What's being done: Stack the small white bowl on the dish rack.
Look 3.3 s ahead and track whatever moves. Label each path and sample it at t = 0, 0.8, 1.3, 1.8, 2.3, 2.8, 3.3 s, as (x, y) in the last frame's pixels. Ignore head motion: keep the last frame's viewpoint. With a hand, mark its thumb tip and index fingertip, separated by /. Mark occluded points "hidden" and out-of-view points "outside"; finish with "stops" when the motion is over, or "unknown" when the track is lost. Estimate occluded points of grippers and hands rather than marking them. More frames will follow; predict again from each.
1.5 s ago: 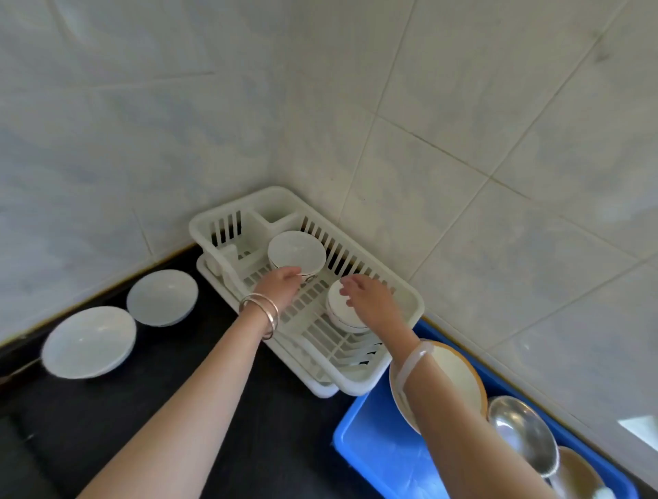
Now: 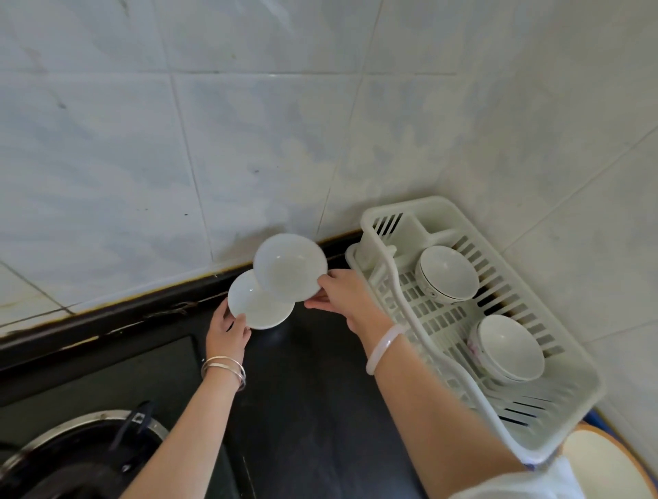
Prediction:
small white bowl: (290, 266) (261, 293) (286, 283) (443, 280) (460, 315) (454, 325) (457, 325)
shallow white bowl: (258, 301) (263, 303) (286, 291) (444, 288) (459, 321) (453, 330) (456, 331)
left hand: (244, 315)/(232, 297) (233, 301)/(233, 298) (252, 284)/(251, 279) (407, 268)/(405, 265) (431, 290)/(437, 299) (446, 304)/(439, 306) (442, 301)/(436, 305)
right hand: (318, 283)/(311, 280) (290, 294)/(294, 297) (315, 289)/(316, 268) (469, 298)/(470, 282) (476, 343)/(477, 332) (464, 351)/(465, 344) (471, 346)/(461, 345)

